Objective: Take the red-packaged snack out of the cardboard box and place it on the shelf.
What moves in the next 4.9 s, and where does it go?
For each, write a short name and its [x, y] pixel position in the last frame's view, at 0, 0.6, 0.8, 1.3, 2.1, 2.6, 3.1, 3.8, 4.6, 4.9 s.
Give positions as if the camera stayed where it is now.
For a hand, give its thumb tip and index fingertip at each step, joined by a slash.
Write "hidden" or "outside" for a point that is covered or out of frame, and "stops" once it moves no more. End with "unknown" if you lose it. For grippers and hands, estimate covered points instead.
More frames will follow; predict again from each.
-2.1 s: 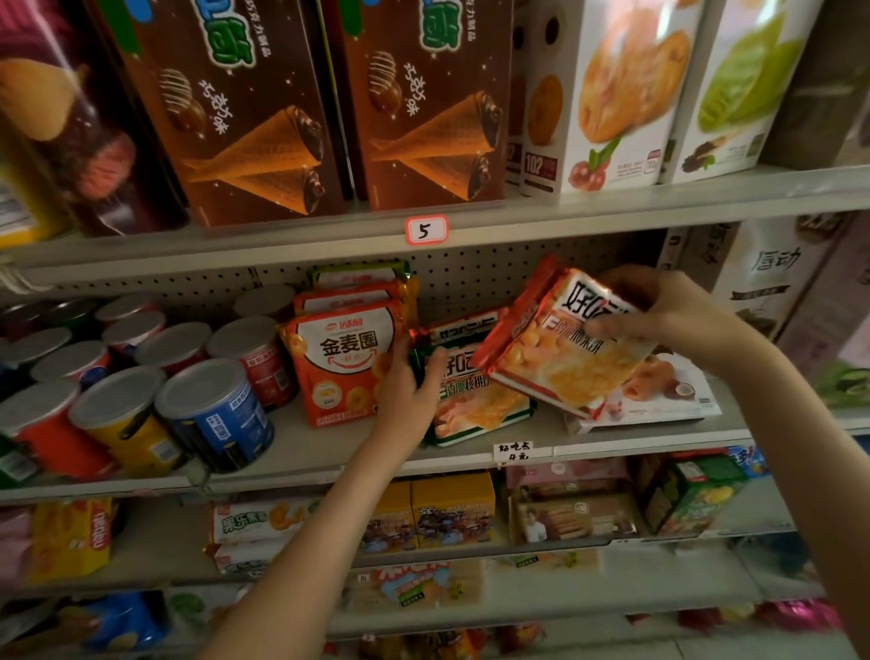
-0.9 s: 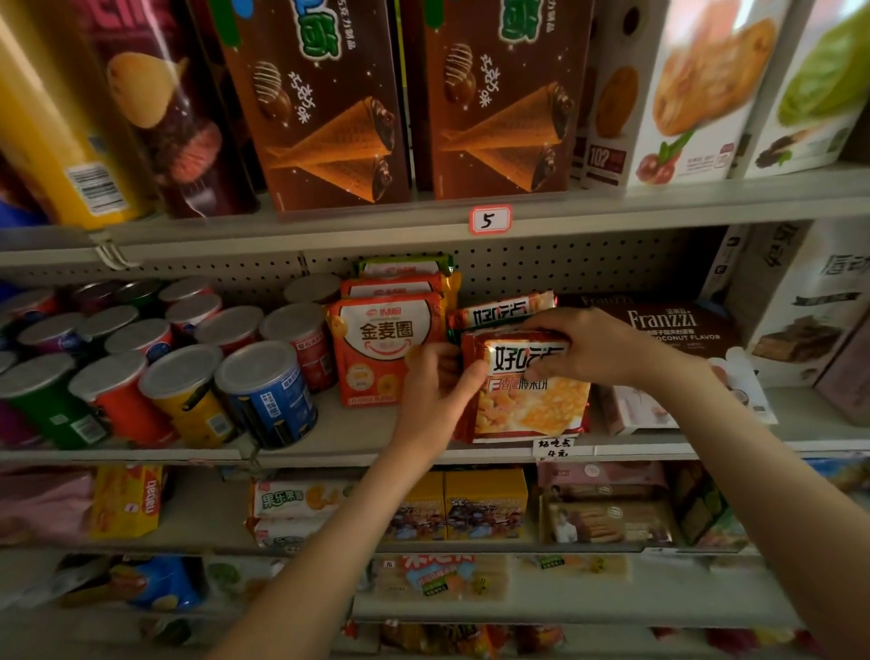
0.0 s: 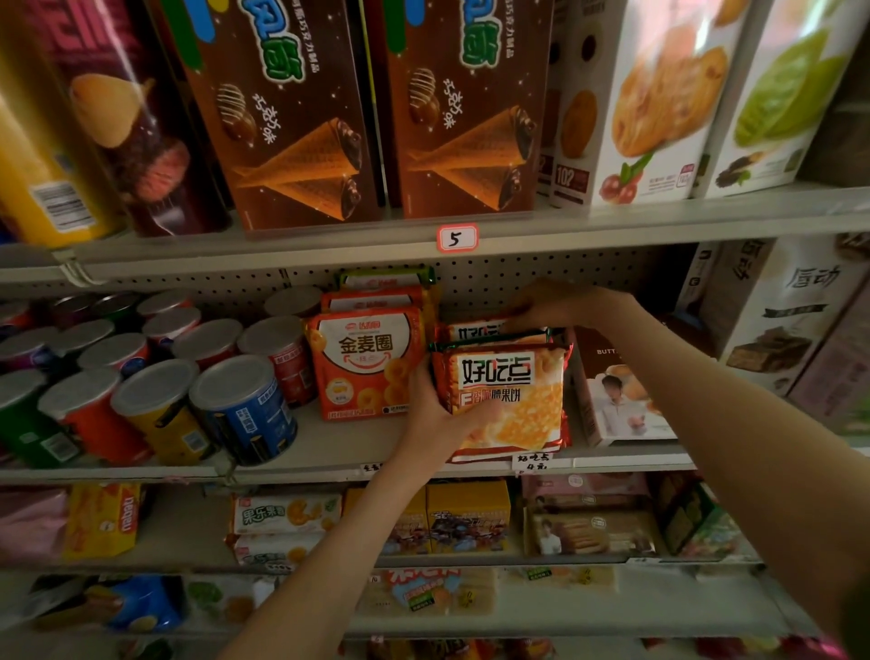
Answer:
red-orange biscuit packet: [504, 397] [508, 393] [511, 380] [510, 373] [523, 337] [513, 342] [512, 327] [501, 308] stops
green biscuit packet: [492, 342] [499, 335] [498, 325] [494, 321] [504, 317] [504, 317] [517, 302] [498, 290] stops
red-orange biscuit packet: [489, 329] [536, 291] [573, 281] [615, 282] [536, 387] [521, 401] [513, 379] [511, 357] [507, 350] [504, 350]
left hand: [507, 404]/[454, 351] [503, 394]/[462, 345] [504, 384]/[463, 338] [503, 375]/[458, 334] [452, 299]/[463, 307] [461, 328]/[471, 327] [469, 306]/[477, 302] [453, 282]/[449, 291] [502, 386]/[493, 372] [494, 388]/[492, 374]
right hand: [497, 328]/[495, 322] [560, 274]/[559, 250] [598, 255]/[602, 239] [644, 246]/[642, 244] [546, 357]/[540, 336] [527, 385]/[564, 302] [512, 390]/[556, 303] [510, 372]/[550, 296] [510, 391]/[510, 378] [502, 387]/[497, 391]

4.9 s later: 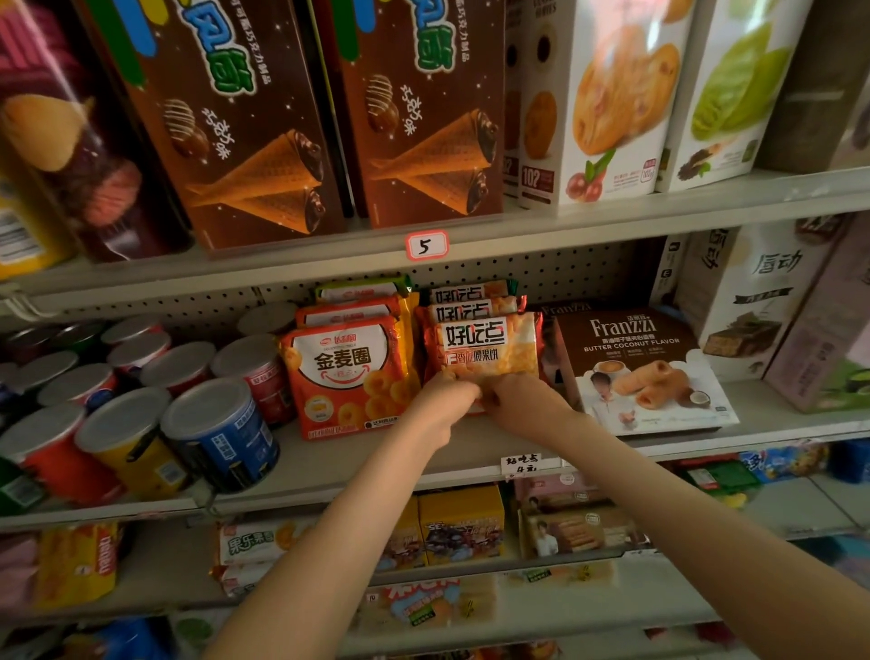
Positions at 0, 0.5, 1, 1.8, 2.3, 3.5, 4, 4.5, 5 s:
red-orange biscuit packet: [485, 354] [491, 365] [492, 366] [492, 355] [489, 346] [465, 356] hidden hidden hidden
left hand: [478, 393]/[475, 379] [496, 348]/[458, 281] [487, 377]/[467, 294] [488, 355]/[468, 291] [449, 329]/[464, 288] [273, 504]/[267, 475] outside outside outside
right hand: [486, 391]/[482, 395] [497, 287]/[498, 291] [488, 295]/[487, 291] [491, 297]/[488, 278] [473, 384]/[471, 379] [285, 499]/[272, 485] outside outside outside

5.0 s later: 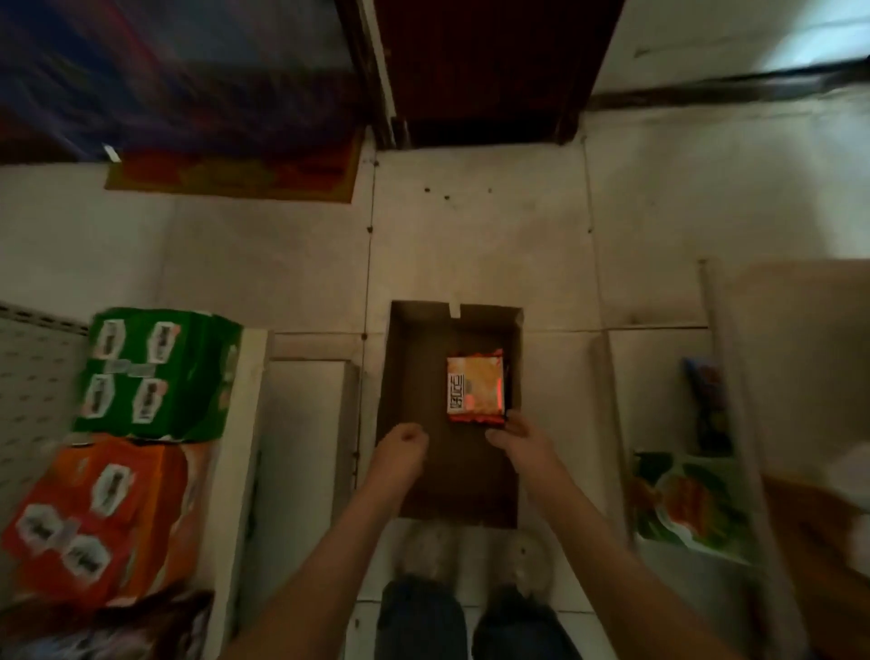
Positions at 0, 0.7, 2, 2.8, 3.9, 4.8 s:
red-orange biscuit packet: [476, 386] [473, 387] [450, 378] hidden hidden hidden
left hand: [423, 436]/[422, 430] [464, 382]/[461, 388] [446, 381]/[441, 378] unknown
right hand: [486, 439]/[491, 423] [492, 395]/[499, 400] [464, 380]/[483, 380] unknown

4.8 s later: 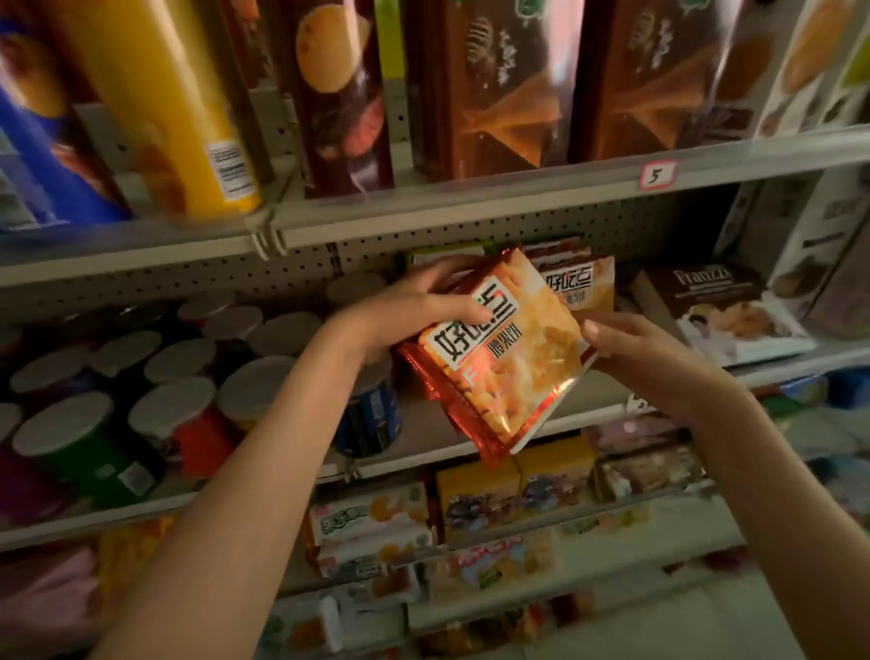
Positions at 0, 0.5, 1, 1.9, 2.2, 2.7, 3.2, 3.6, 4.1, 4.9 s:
red-orange biscuit packet: [503, 351] [584, 344] [588, 354] [603, 291] [588, 310] [602, 312] [570, 292] stops
dark red biscuit packet: [424, 370] [574, 286] [559, 351] [563, 323] [575, 326] [592, 333] [617, 338] [619, 335] [621, 334] [614, 346]
left hand: [491, 321]/[497, 265] [602, 313]/[578, 266] [584, 284]/[568, 277] [532, 285]/[544, 262] [556, 289]/[563, 268] [584, 300]/[586, 280] [622, 301]/[616, 285] [586, 299]/[576, 307] [598, 318]/[564, 305] [419, 516]/[419, 487]
right hand: [578, 333]/[541, 329] [636, 326]/[594, 309] [642, 331]/[597, 313] [638, 283]/[640, 260] [610, 297]/[609, 275] [610, 289]/[620, 269] [627, 332]/[618, 284] [623, 321]/[628, 276] [618, 315]/[621, 293] [442, 520]/[413, 498]

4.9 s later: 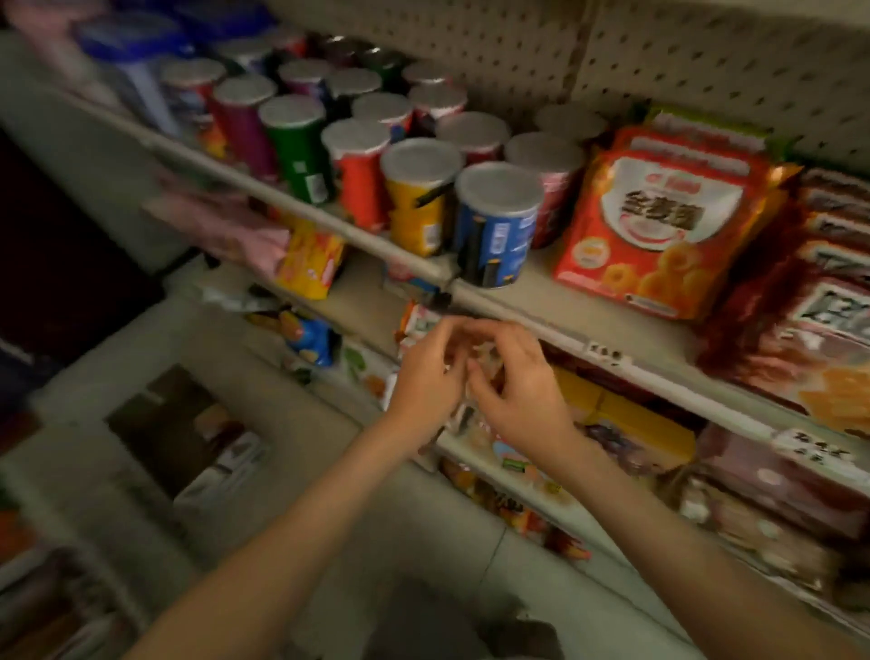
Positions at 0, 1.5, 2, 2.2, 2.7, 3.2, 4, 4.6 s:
dark red biscuit packet: [215, 423] [215, 423] [199, 423] [169, 417] [102, 346] [161, 296] [394, 317] [840, 375]
left hand: [462, 350]/[479, 332] [194, 442]/[194, 448] [194, 429]/[197, 437] [168, 422]/[166, 432] [81, 345]/[78, 353] [118, 265]/[134, 274] [376, 274]/[386, 284] [785, 361]/[780, 315]
right hand: [473, 362]/[466, 332] [194, 437]/[209, 420] [190, 435]/[212, 438] [160, 429]/[181, 431] [96, 349]/[134, 327] [165, 269]/[172, 275] [422, 292]/[423, 287] outside

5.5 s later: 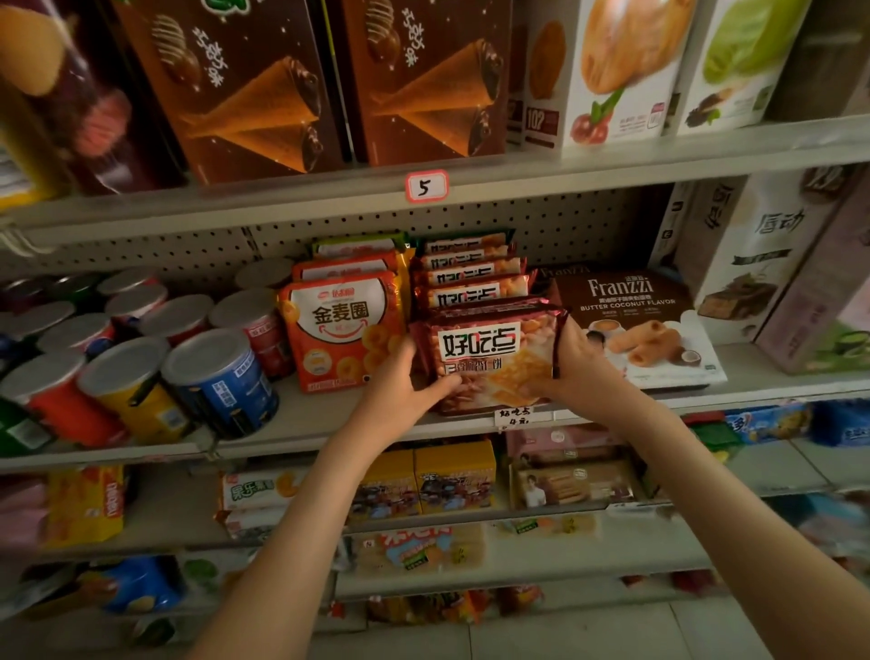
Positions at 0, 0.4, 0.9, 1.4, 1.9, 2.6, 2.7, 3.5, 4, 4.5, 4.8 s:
left hand: [461, 372]/[442, 327] [459, 372]/[440, 327] [424, 314]/[435, 313] [421, 279]/[447, 295] [417, 265]/[454, 277] [426, 249]/[464, 266] [427, 250]/[463, 266] [410, 285]/[445, 301] [443, 303]/[470, 308] [419, 301]/[444, 303] [369, 324]/[339, 318]
right hand: [520, 388]/[532, 312] [516, 382]/[535, 311] [527, 318]/[539, 301] [556, 269]/[518, 287] [560, 267]/[526, 276] [529, 253]/[503, 276] [530, 256]/[504, 276] [548, 295]/[517, 308] [550, 298]/[510, 305] [546, 293]/[564, 283] [429, 335]/[436, 281]

